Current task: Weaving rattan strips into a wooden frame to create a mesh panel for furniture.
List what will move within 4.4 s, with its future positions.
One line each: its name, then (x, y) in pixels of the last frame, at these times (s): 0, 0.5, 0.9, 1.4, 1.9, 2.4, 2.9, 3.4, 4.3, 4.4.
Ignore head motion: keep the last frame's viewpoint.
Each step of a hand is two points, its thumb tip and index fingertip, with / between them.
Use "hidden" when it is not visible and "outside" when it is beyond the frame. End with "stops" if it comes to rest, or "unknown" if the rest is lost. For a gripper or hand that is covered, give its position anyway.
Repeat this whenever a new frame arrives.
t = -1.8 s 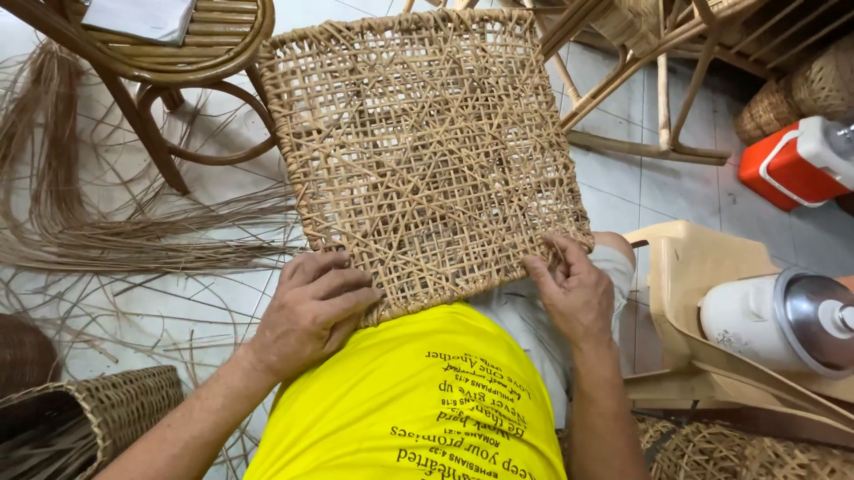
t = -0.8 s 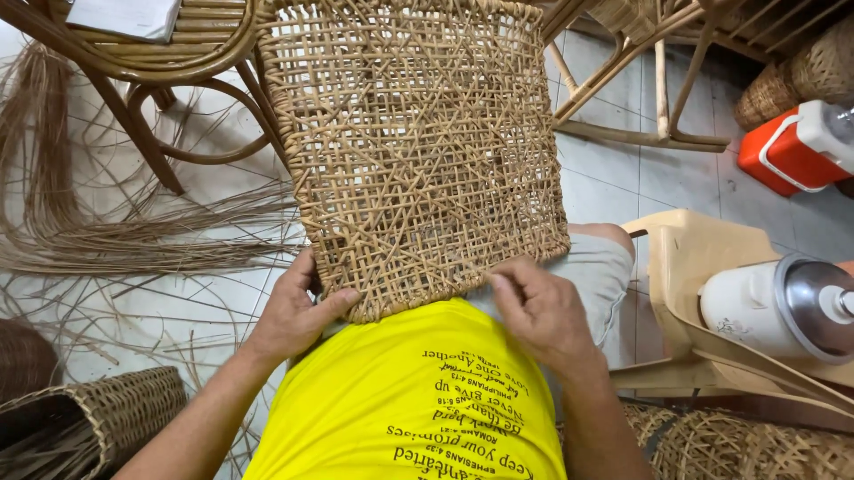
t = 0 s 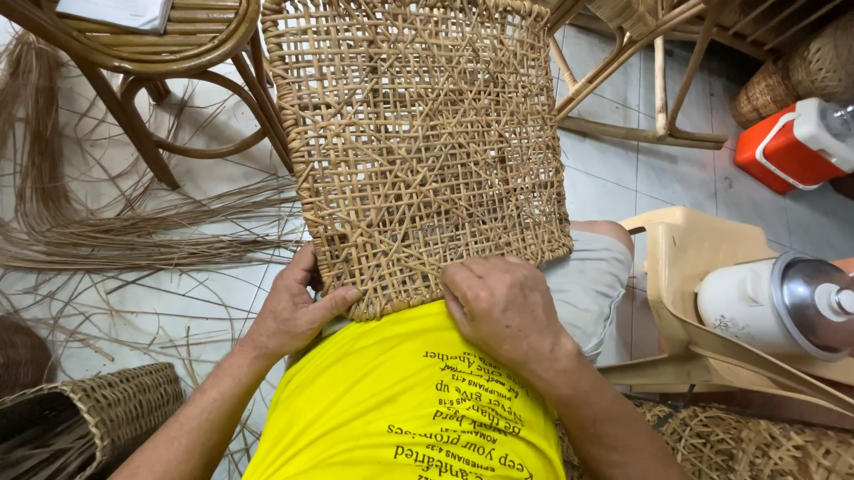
short thin rattan strip: hidden hidden (429, 262) (440, 274) (441, 276) (442, 277) (442, 277) (443, 277) (434, 272) (433, 272)
right hand: (446, 280)/(448, 288) (424, 278)/(433, 287) (463, 275)/(457, 283) (475, 299)/(463, 294) (472, 301)/(463, 295) (472, 301)/(463, 296) (472, 301)/(463, 295) (472, 301)/(464, 296) (459, 286)/(459, 297) (460, 283)/(458, 294)

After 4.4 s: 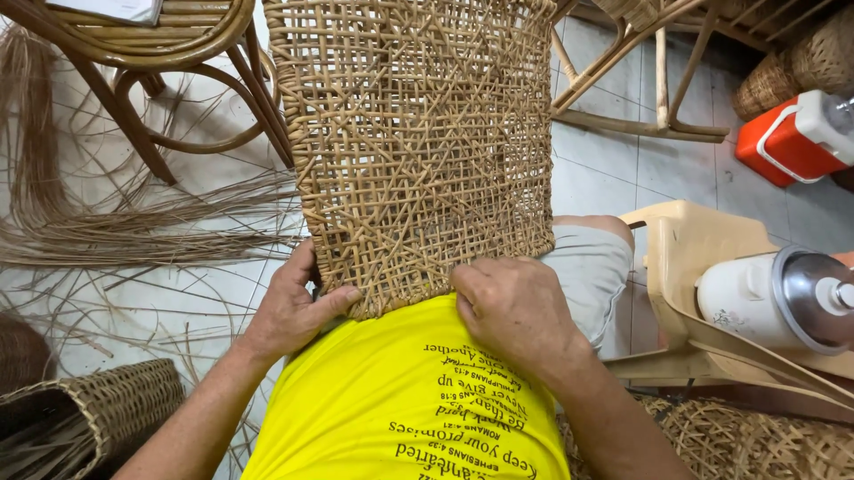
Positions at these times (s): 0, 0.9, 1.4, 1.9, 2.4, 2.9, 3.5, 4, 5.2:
left hand: (359, 290)/(350, 255) (354, 289)/(348, 246) (358, 290)/(349, 253) (355, 288)/(347, 254) (354, 287)/(347, 249) (356, 288)/(348, 252) (358, 288)/(346, 258) (354, 287)/(346, 253) (345, 294)/(308, 273)
right hand: (459, 280)/(457, 291) (463, 272)/(459, 279) (453, 274)/(450, 282) (456, 266)/(453, 274) (464, 269)/(458, 275) (476, 287)/(469, 293) (469, 289)/(462, 295) (453, 288)/(444, 288) (449, 295)/(440, 289)

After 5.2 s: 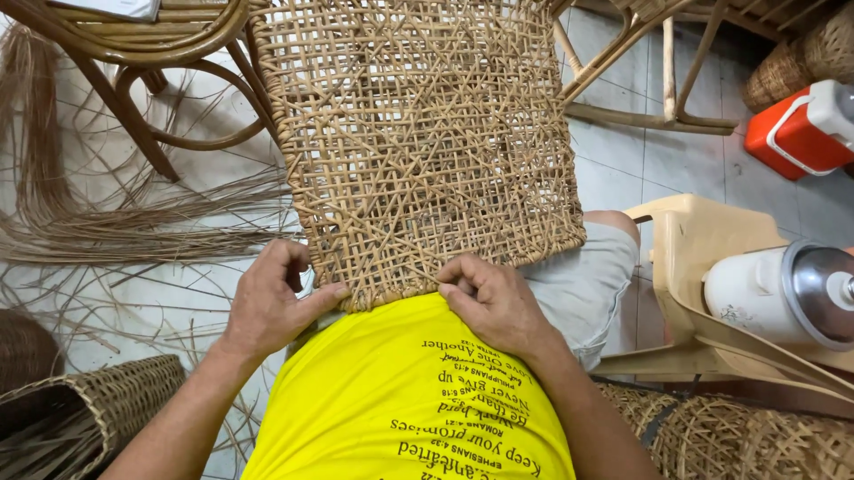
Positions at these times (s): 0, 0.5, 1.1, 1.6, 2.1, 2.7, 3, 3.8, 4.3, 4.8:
short thin rattan strip: (422, 273) (425, 274) (433, 278) (435, 282) (437, 271) (440, 271) (441, 272) hidden hidden hidden
left hand: (344, 289)/(307, 268) (373, 297)/(360, 277) (383, 303)/(374, 285) (384, 303)/(374, 288) (383, 302)/(373, 290) (371, 302)/(365, 292) (368, 301)/(358, 294) (351, 245)/(355, 216) (348, 254)/(357, 211) (340, 259)/(352, 208)
right hand: (447, 289)/(438, 284) (449, 293)/(440, 287) (464, 293)/(455, 292) (468, 296)/(458, 292) (470, 273)/(460, 277) (468, 285)/(463, 281) (466, 288)/(463, 282) (499, 271)/(499, 261) (529, 280)/(532, 269) (521, 279)/(524, 269)

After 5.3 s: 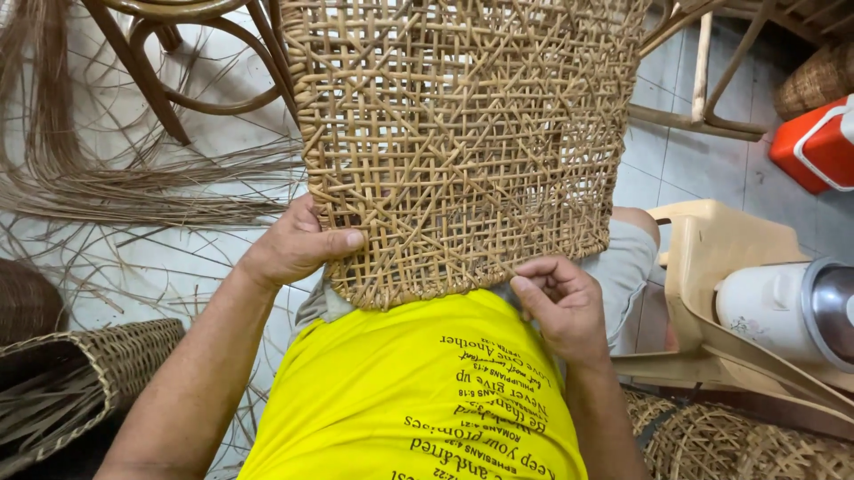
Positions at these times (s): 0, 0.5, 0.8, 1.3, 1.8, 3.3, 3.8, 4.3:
left hand: (371, 237)/(385, 197) (363, 241)/(379, 207) (363, 243)/(377, 207) (361, 266)/(355, 228) (368, 273)/(352, 238) stops
right hand: (513, 280)/(516, 268) (492, 293)/(485, 286) (487, 294)/(478, 288) (485, 290)/(477, 287) (484, 291)/(477, 287) (490, 284)/(482, 284) (500, 280)/(492, 281) (497, 287)/(485, 287)

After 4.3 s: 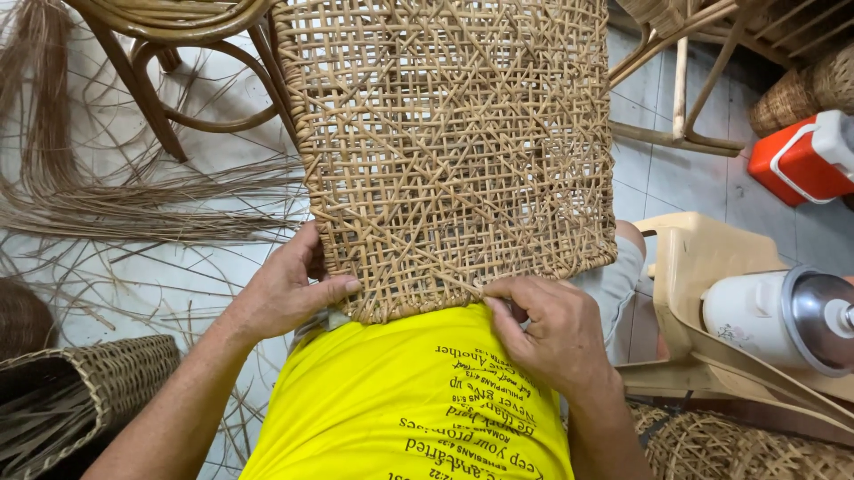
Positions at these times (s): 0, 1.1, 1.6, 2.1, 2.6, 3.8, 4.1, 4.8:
left hand: (368, 285)/(352, 249) (367, 289)/(356, 243) (370, 290)/(353, 252) outside/(477, 400) unknown
right hand: (492, 296)/(481, 296) (480, 289)/(470, 286) (482, 288)/(476, 282) (487, 289)/(482, 281) (484, 281)/(480, 275) (480, 283)/(471, 282) (482, 276)/(475, 281) (487, 286)/(480, 292)

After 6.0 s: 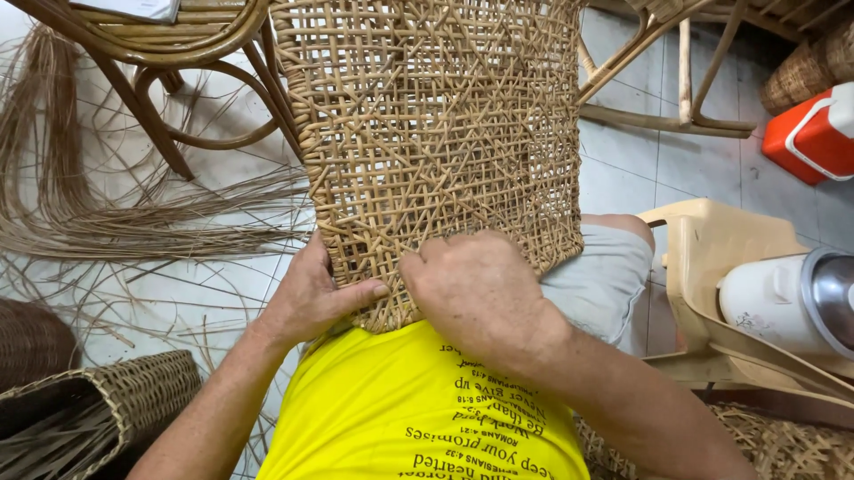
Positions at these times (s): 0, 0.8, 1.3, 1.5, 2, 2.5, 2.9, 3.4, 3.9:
square woven rattan panel: (436, 144) (455, 156) (465, 156) (460, 159) (458, 169) stops
short thin rattan strip: hidden hidden hidden (417, 283) (447, 293) (444, 346) (448, 353) (439, 351) (444, 315)
left hand: (380, 285)/(361, 241) (373, 289)/(327, 258) (360, 302)/(314, 294) (351, 304)/(330, 292) (370, 315)/(385, 299) (428, 362)/(441, 345) (423, 381)/(445, 369) (410, 376)/(426, 364) (344, 332)/(338, 325)
right hand: (412, 269)/(422, 277) (429, 296)/(431, 304) (428, 299)/(433, 303) (438, 295)/(432, 303) (463, 307)/(462, 298) (465, 350)/(457, 345) (463, 353)/(456, 348) (461, 353)/(454, 347) (458, 320)/(451, 307)

